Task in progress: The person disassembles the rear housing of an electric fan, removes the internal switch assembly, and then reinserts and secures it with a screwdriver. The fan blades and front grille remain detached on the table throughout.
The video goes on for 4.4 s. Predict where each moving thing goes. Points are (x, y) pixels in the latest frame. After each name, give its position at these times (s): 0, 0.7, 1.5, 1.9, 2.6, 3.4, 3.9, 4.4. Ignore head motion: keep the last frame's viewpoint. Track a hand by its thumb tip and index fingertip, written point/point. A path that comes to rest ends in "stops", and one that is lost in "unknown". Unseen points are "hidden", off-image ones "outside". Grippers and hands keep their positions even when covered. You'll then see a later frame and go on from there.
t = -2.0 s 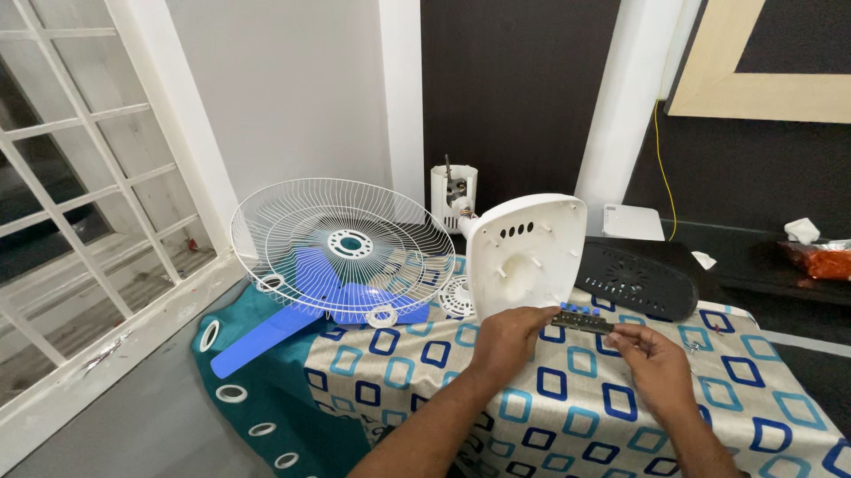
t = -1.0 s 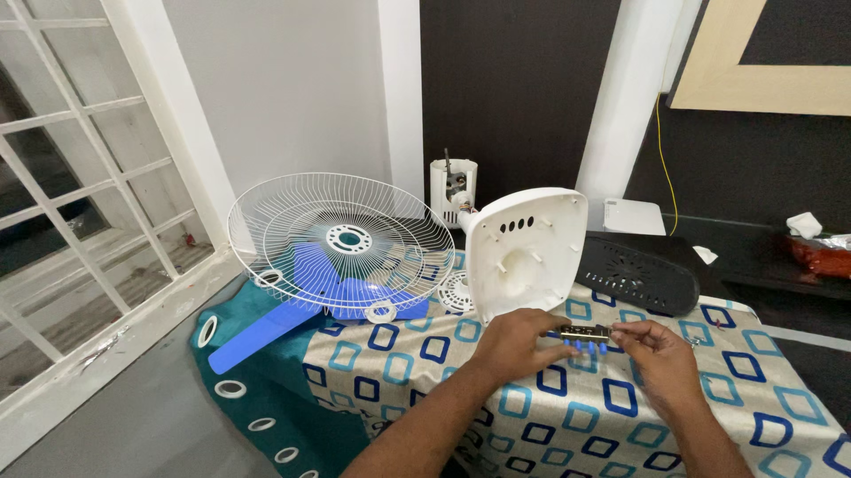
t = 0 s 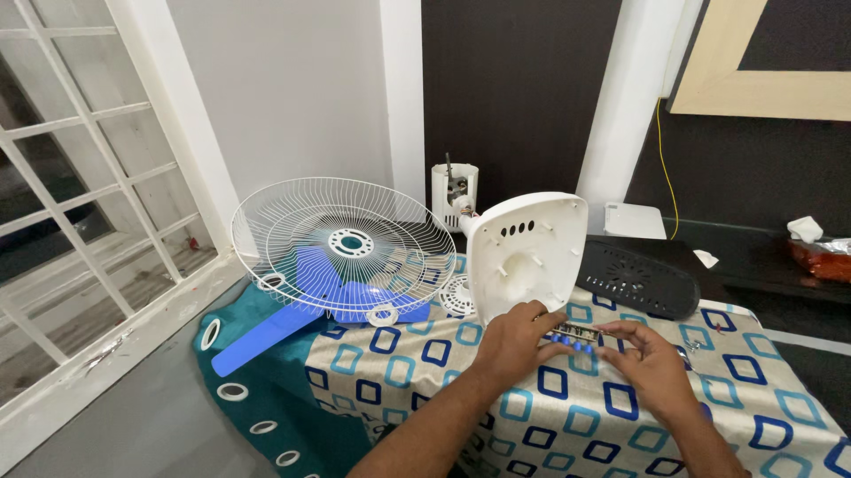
switch assembly with blue buttons: (573, 337) (579, 342) (576, 342) (579, 341) (539, 247) (525, 235) stops
left hand: (570, 356)/(565, 319) (570, 356)/(570, 320) (566, 353)/(570, 319) (568, 348)/(585, 308) (515, 302)/(504, 282) (509, 249)/(503, 201) (515, 243)/(509, 209) (506, 239)/(506, 208)
right hand: (596, 358)/(602, 331) (578, 363)/(586, 329) (575, 367)/(588, 336) (594, 340)/(590, 348) (542, 248)/(535, 260) (527, 236)/(519, 254) (527, 240)/(518, 258) (547, 245)/(546, 236)

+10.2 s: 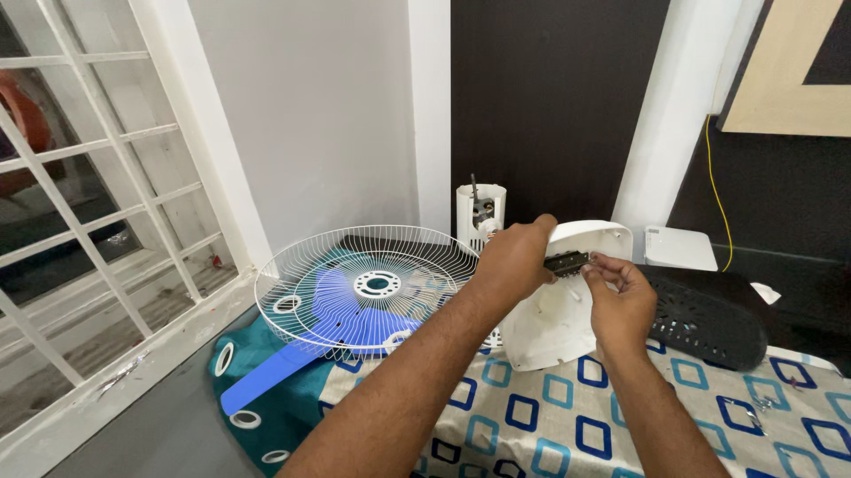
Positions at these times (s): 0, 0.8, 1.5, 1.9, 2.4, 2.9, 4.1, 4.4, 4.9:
switch assembly with blue buttons: (564, 264) (566, 262) (573, 260) stops
left hand: (552, 281)/(547, 239) (551, 277)/(541, 243) (565, 271)/(554, 241) (568, 274)/(553, 239) (568, 269)/(558, 239) (557, 276)/(555, 242) (562, 278)/(555, 240) stops
right hand: (586, 269)/(590, 260) (589, 272)/(637, 239) (588, 270)/(610, 259) (622, 270)/(644, 254) (787, 385)/(786, 393) (731, 406)/(736, 410) (733, 405)/(733, 403) (734, 400)/(737, 402) (731, 406)/(738, 407)

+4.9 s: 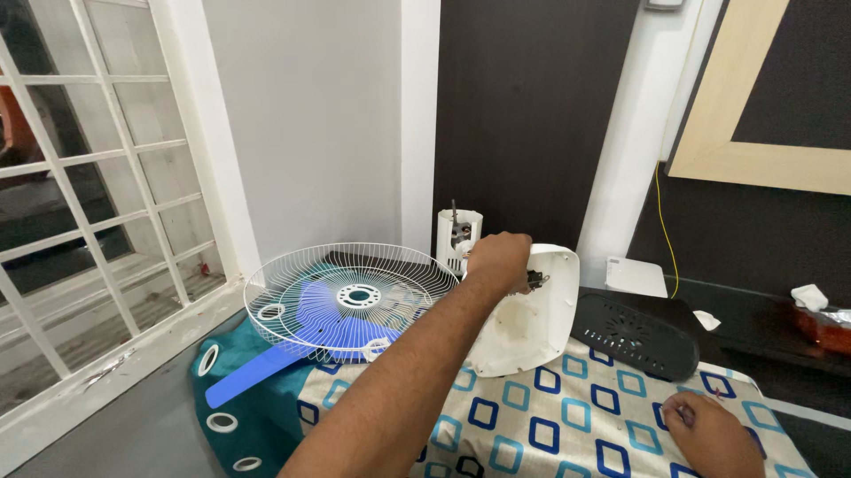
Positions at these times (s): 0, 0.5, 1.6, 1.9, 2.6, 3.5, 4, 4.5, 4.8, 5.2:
small blue screwdriver: hidden hidden (579, 300) (576, 295) (558, 299) (547, 301) hidden hidden hidden hidden
left hand: (523, 295)/(519, 261) (525, 292)/(530, 254) (522, 277)/(525, 257) (520, 275)/(525, 257) (520, 274)/(524, 258) (521, 275)/(525, 257) (520, 275)/(525, 258) (519, 275)/(526, 257) (520, 272)/(525, 257) (522, 283)/(530, 256)
right hand: (666, 415)/(672, 416) (667, 397)/(670, 394) (549, 286)/(549, 289) (547, 284)/(550, 286) (544, 287)/(549, 288) (542, 288)/(551, 284) (545, 278)/(544, 291) (543, 282)/(548, 288) (546, 278)/(547, 287) (562, 308)/(565, 322)

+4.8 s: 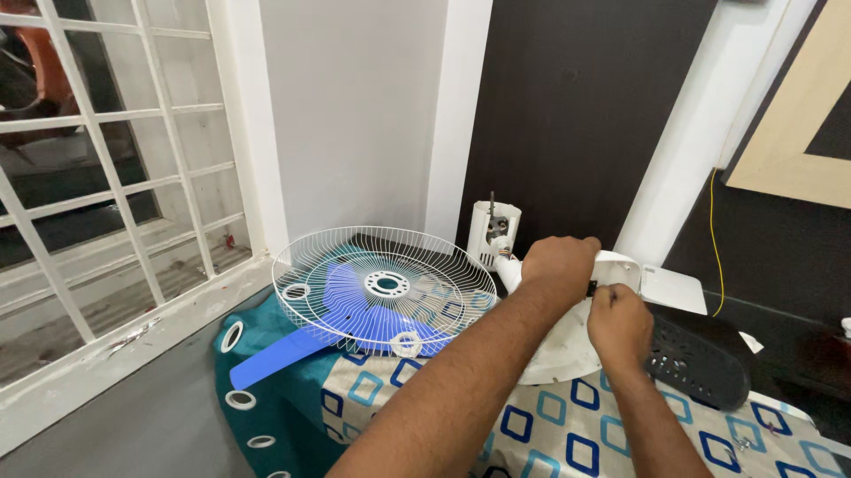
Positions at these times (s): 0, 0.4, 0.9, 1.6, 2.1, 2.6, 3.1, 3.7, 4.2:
left hand: (577, 276)/(584, 261) (579, 289)/(590, 260) (581, 293)/(593, 260) (572, 300)/(600, 257) (572, 295)/(596, 259) stops
right hand: (603, 286)/(601, 295) (620, 320)/(619, 335) (787, 460)/(791, 462) (761, 464)/(767, 459) (769, 469)/(764, 457) (763, 467)/(760, 452) (757, 467)/(764, 459) (762, 462)/(764, 460) (799, 450)/(804, 454)

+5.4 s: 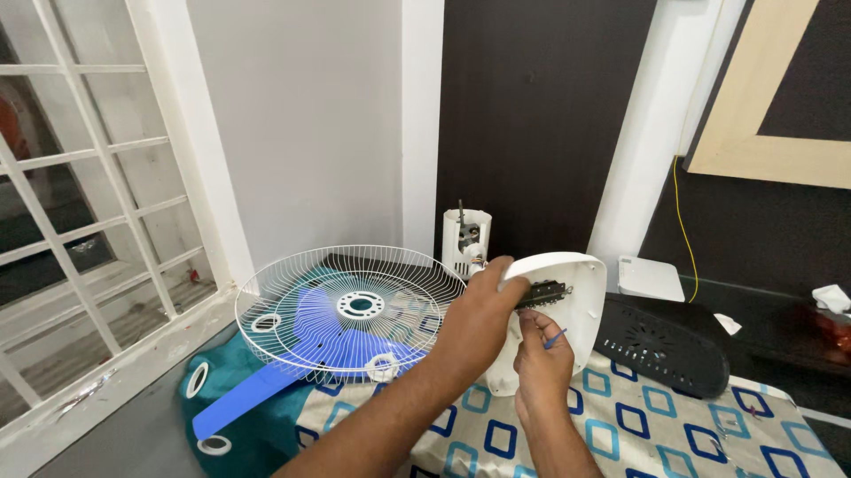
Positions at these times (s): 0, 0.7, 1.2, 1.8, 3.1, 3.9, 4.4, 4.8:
left hand: (508, 306)/(524, 280) (500, 308)/(492, 297) (500, 308)/(494, 297) (497, 310)/(488, 296) (505, 315)/(502, 298) (504, 313)/(505, 301) (504, 313)/(489, 306) (516, 300)/(502, 284)
right hand: (525, 315)/(520, 315) (518, 316)/(514, 313) (515, 313)/(512, 310) (513, 314)/(509, 312) (526, 328)/(523, 323) (527, 322)/(525, 317) (548, 338)/(548, 335) (538, 354)/(537, 350)

